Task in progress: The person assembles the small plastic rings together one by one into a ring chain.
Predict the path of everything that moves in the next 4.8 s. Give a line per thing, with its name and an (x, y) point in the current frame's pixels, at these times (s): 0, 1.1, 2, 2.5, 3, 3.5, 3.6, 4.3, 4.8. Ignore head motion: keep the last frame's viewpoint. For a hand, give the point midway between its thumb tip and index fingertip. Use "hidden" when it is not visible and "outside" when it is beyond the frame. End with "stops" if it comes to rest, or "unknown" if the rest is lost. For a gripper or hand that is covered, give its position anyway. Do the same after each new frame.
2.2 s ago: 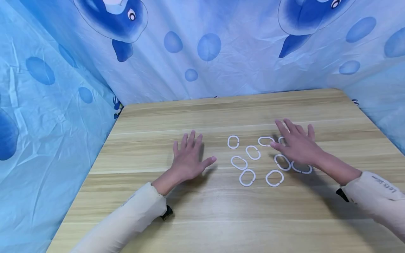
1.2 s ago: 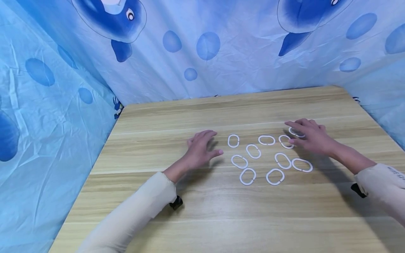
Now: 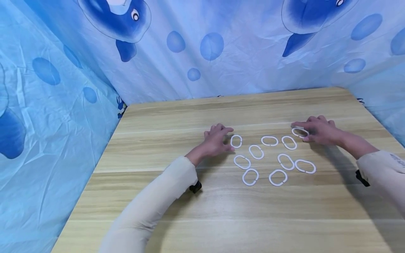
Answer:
white plastic C-ring: (301, 132) (302, 133) (303, 132) (305, 132) (304, 133) (293, 127) (290, 127) (274, 127) (258, 130)
right hand: (297, 132) (298, 134) (299, 133) (299, 133) (299, 134) (289, 128) (286, 129) (269, 128) (253, 131)

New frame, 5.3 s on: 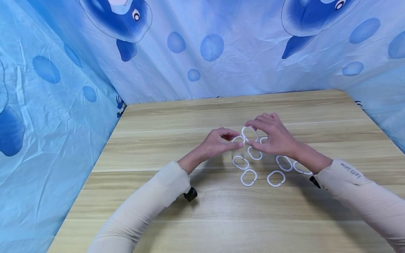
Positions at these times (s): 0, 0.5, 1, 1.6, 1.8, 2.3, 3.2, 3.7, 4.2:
white plastic C-ring: (250, 134) (248, 133) (248, 134) (245, 137) (246, 137) (246, 137) (244, 137) (242, 137) (233, 132)
left hand: (238, 140) (238, 140) (239, 140) (238, 140) (238, 139) (234, 135) (235, 135) (233, 133) (224, 128)
right hand: (245, 135) (243, 133) (242, 134) (239, 137) (240, 137) (240, 138) (238, 138) (244, 133) (266, 126)

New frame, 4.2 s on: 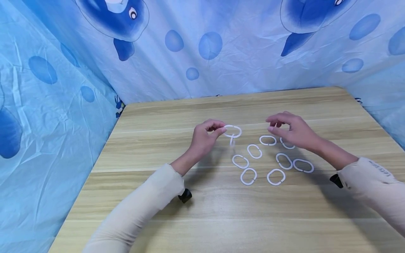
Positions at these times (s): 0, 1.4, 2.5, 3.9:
white plastic C-ring: (287, 143) (287, 142) (290, 141) (277, 124)
right hand: (265, 125) (283, 142) (285, 143) (273, 125)

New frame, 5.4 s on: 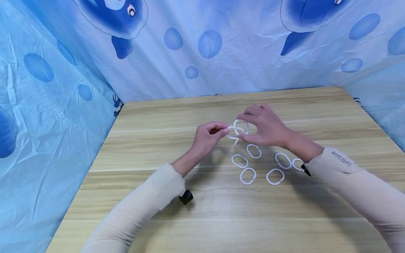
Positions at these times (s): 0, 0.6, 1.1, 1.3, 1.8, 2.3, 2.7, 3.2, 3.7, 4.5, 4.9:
white plastic C-ring: (235, 142) (234, 141) (232, 140) (232, 141) (227, 143) (226, 143) (230, 145) (233, 148) (231, 146) (229, 151) (229, 152)
white plastic C-ring: (235, 132) (232, 131) (231, 131) (231, 131) (232, 136) (231, 135) (230, 136) (234, 139) (232, 138) (229, 140) (228, 140)
white plastic C-ring: (241, 127) (240, 132) (240, 132) (239, 132) (239, 132) (237, 133) (235, 133) (236, 130) (236, 128) (233, 130) (232, 130)
right hand: (235, 128) (234, 133) (234, 132) (233, 132) (232, 132) (229, 134) (227, 134) (236, 127) (259, 126) (265, 138) (262, 140)

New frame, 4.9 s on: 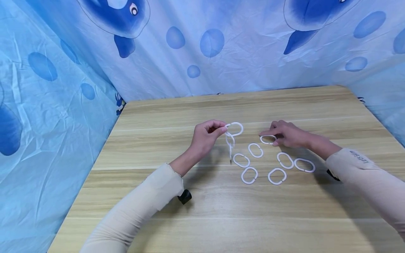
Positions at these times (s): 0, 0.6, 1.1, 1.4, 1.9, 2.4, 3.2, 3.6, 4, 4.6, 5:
white plastic C-ring: (231, 152) (229, 151) (230, 151) (230, 146) (230, 145) (230, 147) (233, 151) (230, 146) (239, 147) stops
white plastic C-ring: (234, 129) (234, 129) (235, 129) (235, 129) (235, 129) (235, 130) (238, 130) (235, 129) (233, 137) stops
white plastic C-ring: (268, 139) (272, 137) (274, 135) (272, 128) (264, 121) (246, 118) (242, 128) (243, 130) (243, 130) (243, 132) (240, 134)
left hand: (224, 127) (224, 127) (224, 127) (225, 128) (225, 128) (226, 128) (228, 128) (224, 127) (223, 126) (231, 133) (230, 133)
right hand: (264, 140) (268, 138) (269, 136) (267, 129) (260, 123) (241, 120) (236, 128) (237, 130) (236, 130) (235, 134) (233, 135)

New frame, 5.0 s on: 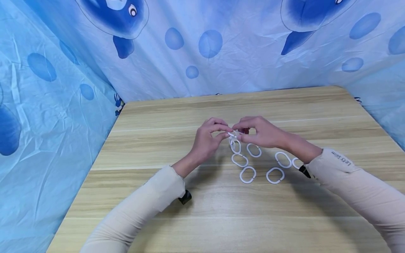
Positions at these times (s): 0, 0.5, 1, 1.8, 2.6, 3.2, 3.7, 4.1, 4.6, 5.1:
white plastic C-ring: (237, 133) (232, 127) (231, 125) (231, 126) (231, 126) (232, 126) (233, 127) (236, 129) (236, 130) (233, 132)
white plastic C-ring: (254, 150) (254, 150) (254, 150) (253, 149) (253, 150) (254, 134) (253, 120) (243, 117) (233, 122) (237, 122)
left hand: (228, 132) (223, 128) (222, 127) (222, 127) (222, 127) (222, 127) (223, 128) (226, 129) stops
right hand: (231, 134) (247, 125) (250, 141) (249, 152) (248, 151) (249, 136) (250, 121) (240, 116) (230, 124) (234, 123)

